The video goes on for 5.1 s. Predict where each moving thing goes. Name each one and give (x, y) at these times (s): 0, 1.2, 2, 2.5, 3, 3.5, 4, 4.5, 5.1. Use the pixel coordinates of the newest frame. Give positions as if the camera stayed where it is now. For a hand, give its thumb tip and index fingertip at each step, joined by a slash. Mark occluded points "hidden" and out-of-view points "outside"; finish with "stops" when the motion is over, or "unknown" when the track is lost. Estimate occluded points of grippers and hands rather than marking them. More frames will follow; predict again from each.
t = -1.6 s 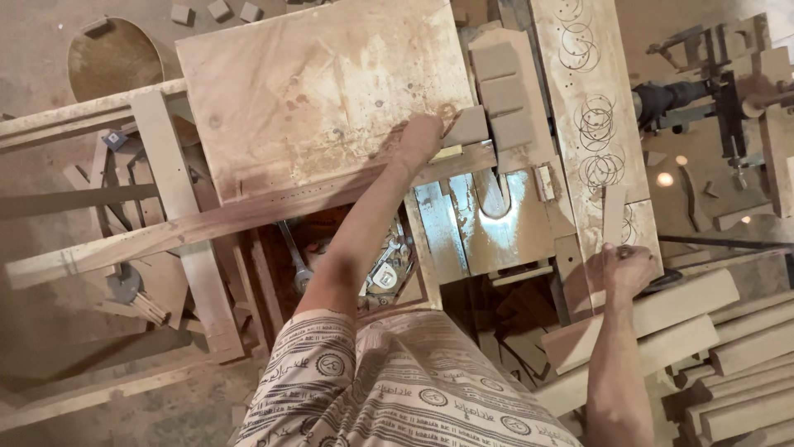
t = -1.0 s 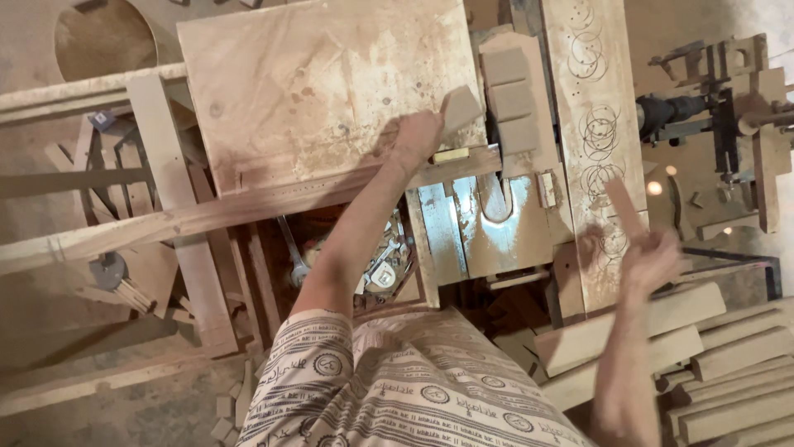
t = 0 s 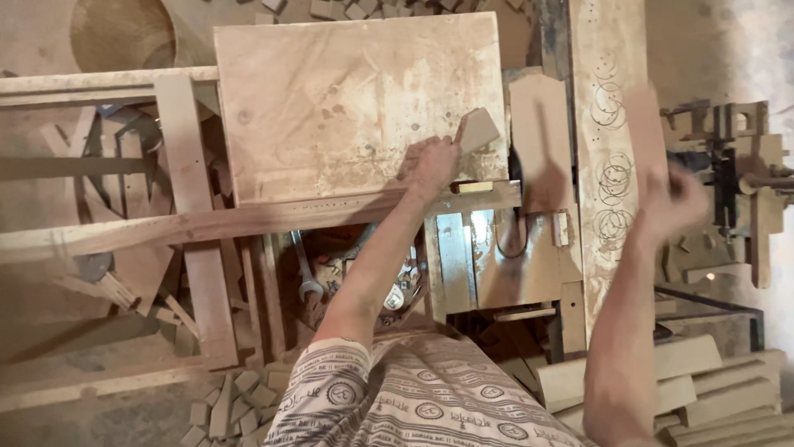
sliding saw table with wooden fence: (362, 112) (392, 129) (377, 166) (386, 187) (414, 219) (400, 206) (399, 203) (403, 187) (392, 129)
thin flat wooden stick: (645, 134) (607, 289) stops
wooden plank: (633, 370) (633, 370) (629, 377) (599, 381) (533, 291) (437, 276) (444, 271) (443, 252) (430, 193)
left hand: (462, 156)/(455, 148) (392, 208)/(392, 186) (371, 249)/(368, 232) (384, 284)/(379, 281) (425, 268)/(431, 237) (390, 273)/(388, 257) (414, 270)/(421, 247) (422, 250)/(423, 227) (421, 181)/(426, 163)
right hand: (656, 172)/(662, 166) (749, 358)/(740, 341) (586, 366)/(623, 399) (606, 357)/(649, 396) (448, 272)/(446, 247) (451, 320)/(445, 329) (448, 296)/(438, 315) (446, 276)/(436, 294) (442, 209)/(435, 230)

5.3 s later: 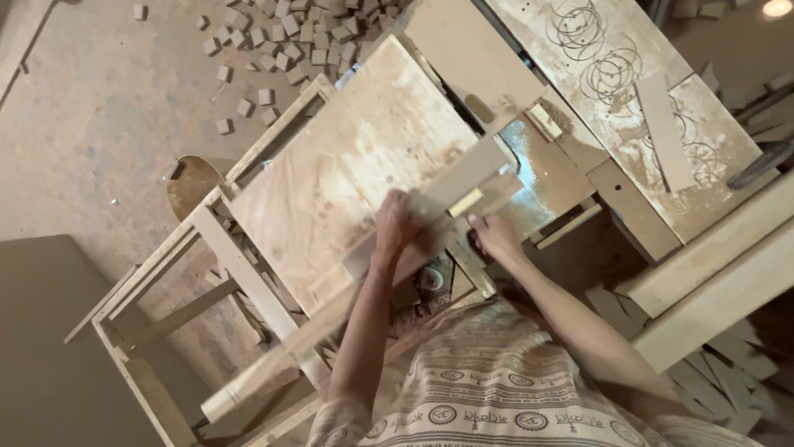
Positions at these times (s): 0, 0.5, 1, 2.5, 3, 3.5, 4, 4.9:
sliding saw table with wooden fence: (362, 171) (369, 187) (331, 140) (318, 134) (366, 185) (367, 187) (341, 154) (363, 184)
wooden plank: (426, 205) (464, 190) (414, 155) (411, 132) (440, 211) (489, 170) (467, 137) (488, 164)
left hand: (421, 205)/(412, 186) (449, 202)/(443, 182) (414, 152)/(408, 131) (408, 139)/(403, 118) (417, 228)/(409, 203) (462, 194)/(455, 174) (436, 165)/(429, 150) (472, 180)/(464, 161)
right hand: (469, 214)/(476, 235) (478, 225)/(484, 248) (435, 169)/(444, 189) (426, 155)/(438, 173) (482, 222)/(485, 242) (481, 223)/(487, 246) (452, 192)/(456, 210) (477, 220)/(488, 238)

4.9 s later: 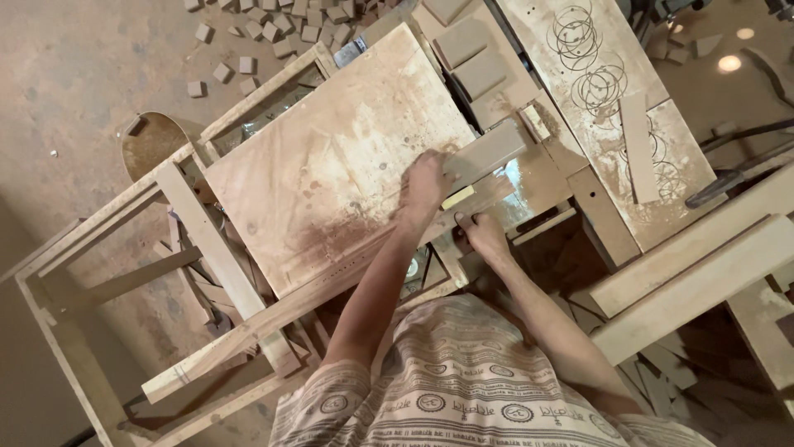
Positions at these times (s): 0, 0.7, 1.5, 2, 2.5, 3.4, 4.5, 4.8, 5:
sliding saw table with wooden fence: (347, 161) (333, 138) (338, 167) stops
thin flat wooden stick: (639, 149) (639, 149) (639, 149) (611, 101) (473, 40) (622, 142) (628, 157) stops
wooden plank: (474, 158) (469, 133) (470, 162) (409, 183) (403, 193) (448, 207) (493, 156) (489, 161) (487, 163)
small wooden block: (480, 75) (480, 75) (480, 75) (480, 75) outside hidden hidden hidden hidden
small wooden block: hidden (455, 50) (455, 50) (455, 50) outside hidden hidden hidden hidden
small wooden block: hidden hidden (480, 73) (480, 73) (440, 18) hidden hidden hidden hidden
left hand: (457, 172)/(452, 152) (456, 143)/(450, 125) (466, 174)/(459, 152) (413, 196)/(399, 187) (408, 204)/(390, 196) (451, 217)/(445, 199) (470, 169)/(462, 146) (470, 172)/(467, 154) (470, 172)/(465, 155)
right hand: (456, 213)/(464, 232) (445, 190)/(447, 212) (615, 173)/(623, 176) (674, 100)/(672, 100) (498, 13)/(493, 9) (626, 171)/(642, 162) (514, 150)/(516, 144) (510, 155)/(514, 145) (510, 157)/(513, 146)

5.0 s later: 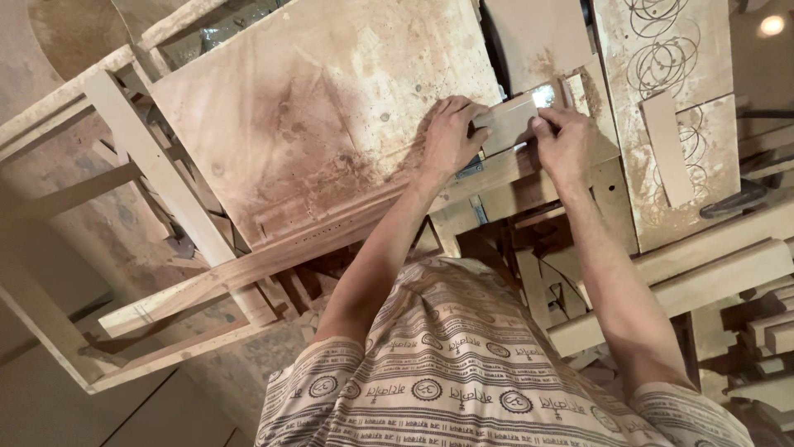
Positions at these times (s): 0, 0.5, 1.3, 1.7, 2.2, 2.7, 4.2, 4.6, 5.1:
sliding saw table with wooden fence: (333, 109) (333, 109) (336, 89) (304, 23) (333, 99) (333, 99) (344, 100) (347, 105) (341, 102)
thin flat wooden stick: (667, 149) (667, 149) (667, 149) (667, 149) (667, 149) (686, 117) (710, 162) stops
wooden plank: (507, 124) (510, 120) (500, 117) (468, 42) (500, 127) (499, 108) hidden hidden hidden
wooden plank: (676, 296) (676, 296) (676, 296) (676, 296) (676, 296) (676, 296) (676, 296) (676, 296) (705, 293)
left hand: (487, 134)/(485, 111) (495, 133)/(486, 108) (491, 126)/(484, 99) (470, 50)/(462, 24) (496, 135)/(490, 107) (484, 120)/(482, 97) (399, 212)/(385, 188) (397, 215)/(386, 192) (397, 214)/(386, 195)
right hand: (535, 121)/(542, 108) (535, 126)/(541, 123) (469, 171)/(469, 192) (446, 103)/(445, 118) (590, 189)/(584, 172) (723, 151)/(731, 154) (683, 194)/(690, 191) (572, 218)/(577, 189) (643, 265)/(674, 267)

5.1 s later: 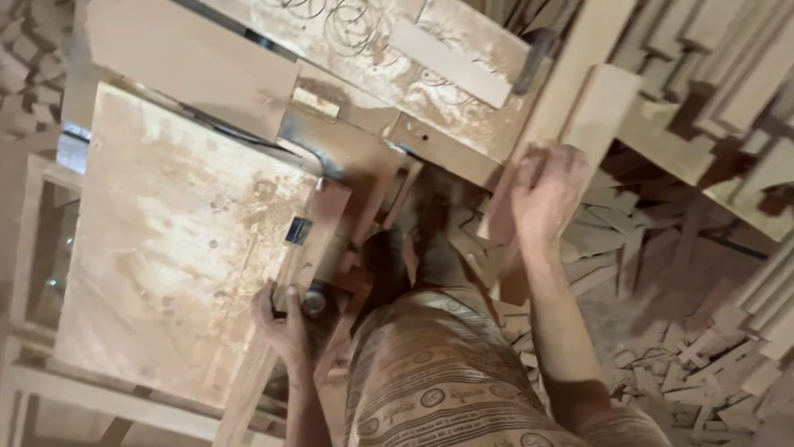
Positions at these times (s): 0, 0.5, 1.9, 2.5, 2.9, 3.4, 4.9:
sliding saw table with wooden fence: (180, 242) (192, 238) (182, 238) (188, 233) (186, 227) (109, 204) (120, 218)
wooden plank: (577, 155) (560, 200) (280, 234) (278, 234) (272, 237) (191, 212) (214, 199)
left hand: (292, 290)/(272, 283) (295, 274)/(276, 270) (250, 264)/(248, 252) (283, 236)/(260, 225) (276, 237)/(251, 225) (197, 201)/(170, 192) (219, 191)/(199, 171)
right hand: (520, 167)/(544, 147) (544, 172)/(580, 141) (277, 298)/(264, 277) (336, 222)/(350, 241) (329, 219)/(343, 237) (242, 186)/(265, 202) (248, 195)/(260, 183)

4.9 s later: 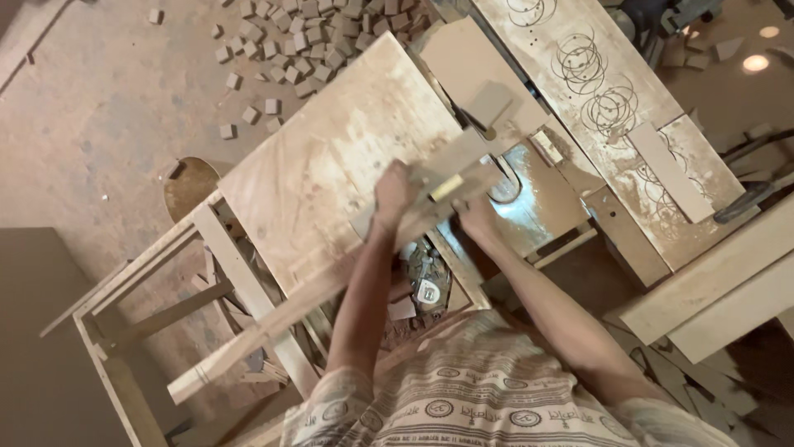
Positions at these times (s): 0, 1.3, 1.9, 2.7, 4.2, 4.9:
sliding saw table with wooden fence: (347, 161) (334, 144) (368, 192) (328, 137) (325, 137) (357, 200)
wooden plank: (422, 181) (417, 151) (476, 192) (423, 132) (442, 125) (490, 189)
left hand: (425, 179)/(420, 159) (414, 157)/(406, 140) (447, 218)/(442, 195) (412, 142)/(413, 126) (442, 125)/(433, 116) (480, 202)/(473, 182)
right hand: (448, 191)/(454, 189) (436, 169)/(444, 171) (479, 235)/(486, 255) (427, 161)/(439, 171) (434, 169)/(441, 189) (683, 194)/(698, 190)

